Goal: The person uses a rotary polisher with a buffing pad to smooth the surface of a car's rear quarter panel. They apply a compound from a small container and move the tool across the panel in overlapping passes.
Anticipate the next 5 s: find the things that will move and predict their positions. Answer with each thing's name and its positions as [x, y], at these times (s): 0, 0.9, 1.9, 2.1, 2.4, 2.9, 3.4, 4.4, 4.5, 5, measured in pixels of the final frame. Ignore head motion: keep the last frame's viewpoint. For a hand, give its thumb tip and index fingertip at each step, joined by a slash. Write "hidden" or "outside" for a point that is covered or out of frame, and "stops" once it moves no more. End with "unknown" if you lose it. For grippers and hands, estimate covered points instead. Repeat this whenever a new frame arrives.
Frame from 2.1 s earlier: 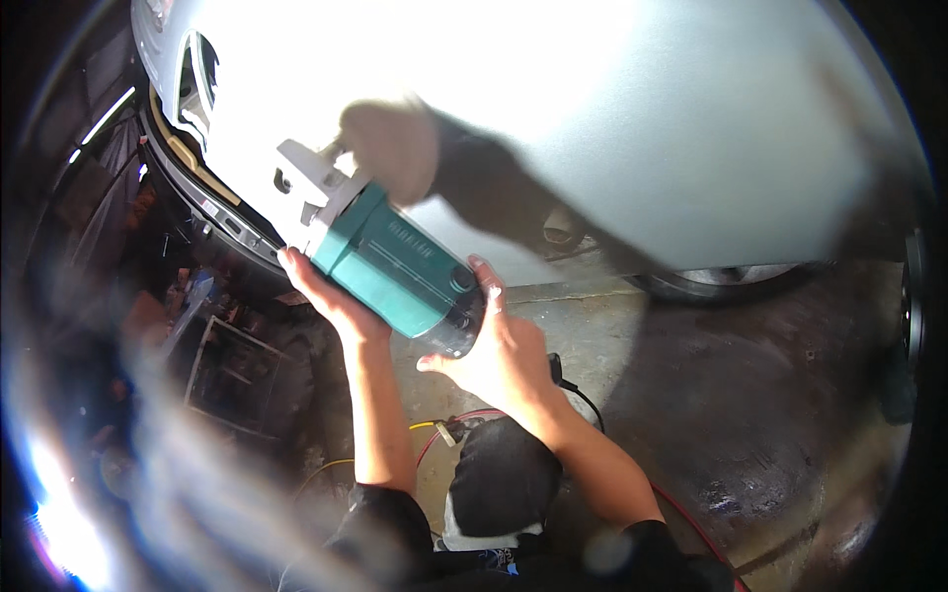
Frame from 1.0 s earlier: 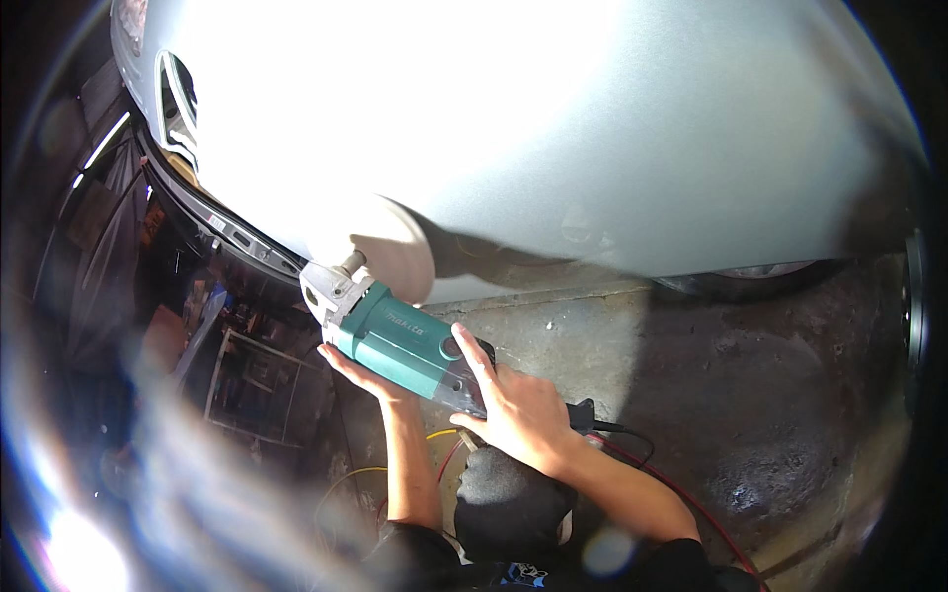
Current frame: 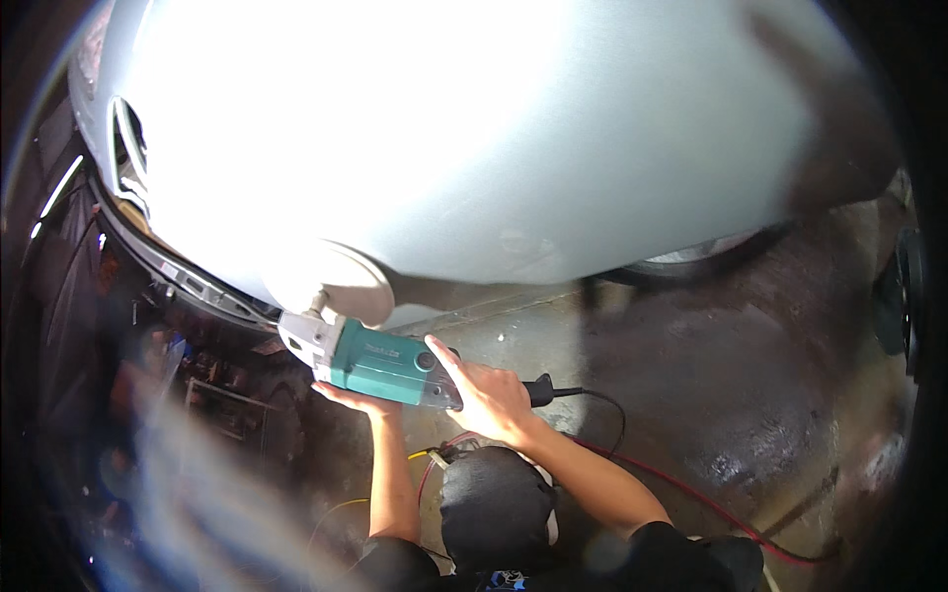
teal rotary polisher with buffing pad: [373, 363] [792, 291] [795, 282] [858, 269] [754, 307] [460, 321] [836, 210] [431, 390] [428, 396] [336, 369]
left hand: [310, 388]/[326, 340] [791, 338]/[778, 248] [816, 318]/[803, 238] [867, 303]/[855, 212] [779, 336]/[759, 241] [392, 343]/[401, 299] [879, 226]/[815, 112] [382, 406]/[407, 370] [377, 412]/[401, 377] [291, 391]/[307, 349]
right hand: [454, 406]/[434, 335] [682, 354]/[692, 323] [699, 342]/[708, 323] [764, 319]/[763, 308] [667, 365]/[676, 335] [560, 374]/[566, 294] [717, 321]/[734, 281] [505, 407]/[488, 363] [497, 410]/[476, 369] [417, 397]/[378, 348]

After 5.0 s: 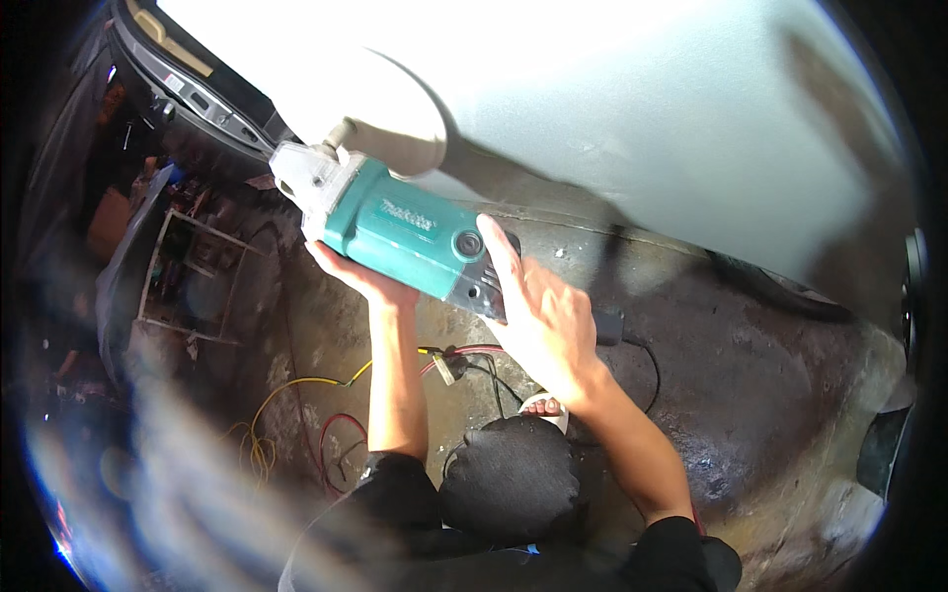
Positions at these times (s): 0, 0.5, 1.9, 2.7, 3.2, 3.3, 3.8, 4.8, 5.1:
teal rotary polisher with buffing pad: [391, 228] [590, 319] [783, 366] [560, 306] [852, 394] [846, 403] [585, 304] hidden [284, 42]
left hand: [302, 245]/[345, 185] [545, 335]/[552, 308] [774, 421]/[792, 325] [563, 333]/[558, 295] [854, 444]/[876, 361] [852, 448]/[876, 362] [781, 468]/[797, 201] unknown
right hand: [498, 305]/[490, 221] [633, 364]/[643, 314] [670, 365]/[694, 345] [572, 344]/[614, 299] [737, 377]/[746, 353] [726, 387]/[732, 359] [458, 389]/[538, 295] [757, 541]/[752, 398] [212, 324]/[322, 208]

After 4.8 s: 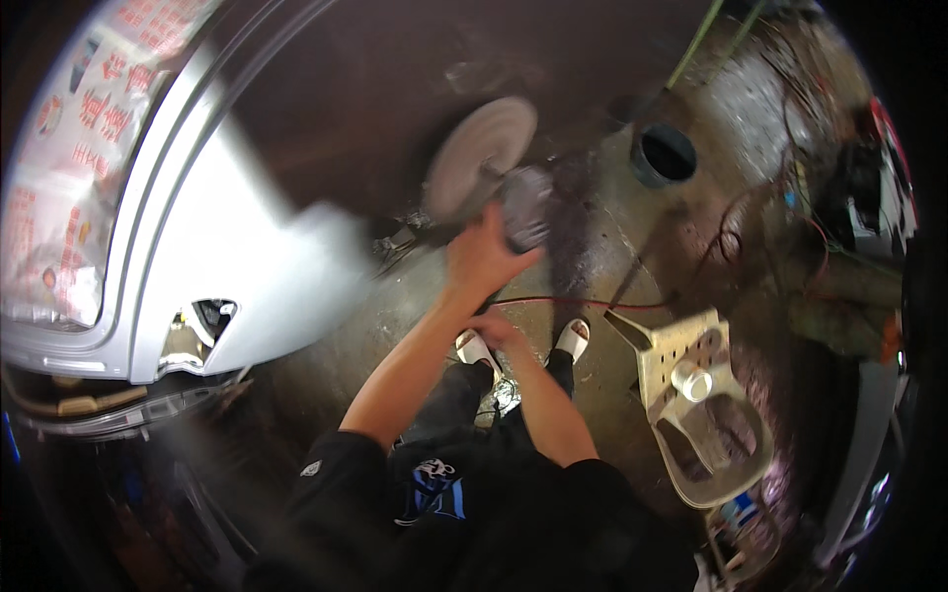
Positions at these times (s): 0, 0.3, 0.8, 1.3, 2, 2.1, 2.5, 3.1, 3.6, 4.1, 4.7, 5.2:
teal rotary polisher with buffing pad: [518, 229] [364, 342] [480, 250] [617, 144] [325, 332] [351, 308] [629, 86] [321, 314] [524, 203] [606, 145] [415, 277] [626, 150]
left hand: [527, 254]/[484, 210] [383, 355]/[341, 323] [494, 268]/[442, 223] [622, 175]/[576, 114] [320, 356]/[279, 315] [352, 329]/[312, 285] [648, 115]/[574, 41] [329, 338]/[295, 297] [547, 226]/[511, 169] [635, 164]/[590, 102] [439, 308]/[420, 264] [637, 173]/[611, 154]
right hand: [450, 328]/[443, 311] [373, 392]/[363, 356] [451, 322]/[453, 285] [523, 247]/[511, 228] [362, 355]/[361, 294] [380, 344]/[385, 280] [528, 208]/[531, 177] [362, 338]/[361, 282] [449, 289]/[452, 264] [528, 238]/[525, 214] [394, 349]/[392, 318] [589, 189]/[584, 188]

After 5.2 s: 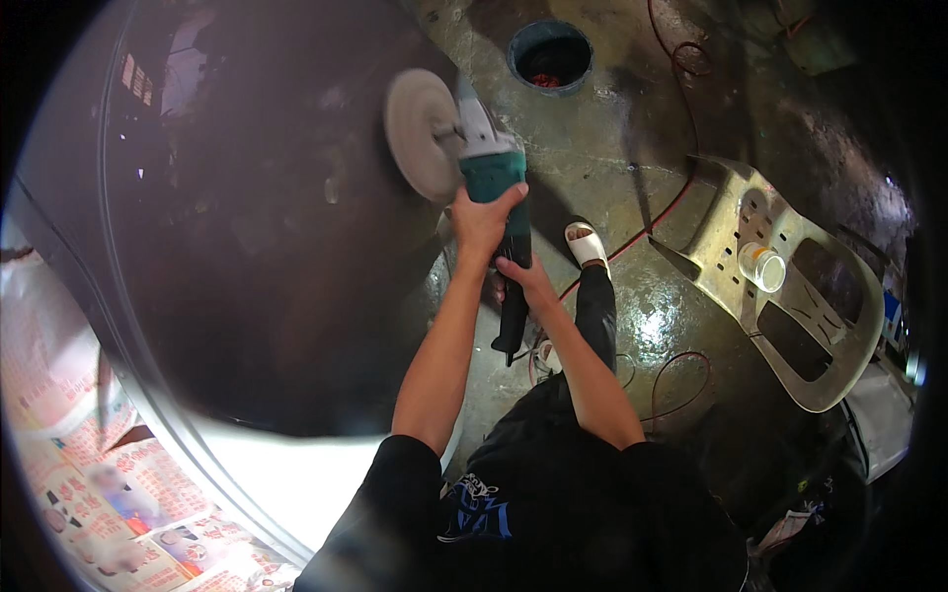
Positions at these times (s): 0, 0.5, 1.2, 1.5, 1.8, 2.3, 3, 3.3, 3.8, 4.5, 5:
teal rotary polisher with buffing pad: [493, 175] [483, 137] [412, 115] [515, 142] [511, 226] [466, 405] [497, 123] [493, 259] [520, 177] [494, 370] [471, 444]
left hand: [522, 191]/[489, 185] [519, 146]/[483, 142] [455, 108]/[415, 104] [541, 158]/[496, 156] [537, 240]/[493, 230] [489, 423]/[444, 399] [525, 150]/[475, 137] [519, 271]/[476, 250] [543, 193]/[496, 183] [511, 386]/[473, 364] [486, 460]/[451, 439]
right hand: [493, 269]/[498, 252] [492, 231]/[492, 223] [446, 232]/[449, 186] [517, 213]/[514, 221] [508, 293]/[505, 301] [473, 458]/[466, 438] [500, 237]/[498, 229] [496, 345]/[493, 326] [519, 268]/[516, 272] [490, 429]/[486, 429] [479, 479]/[472, 457]

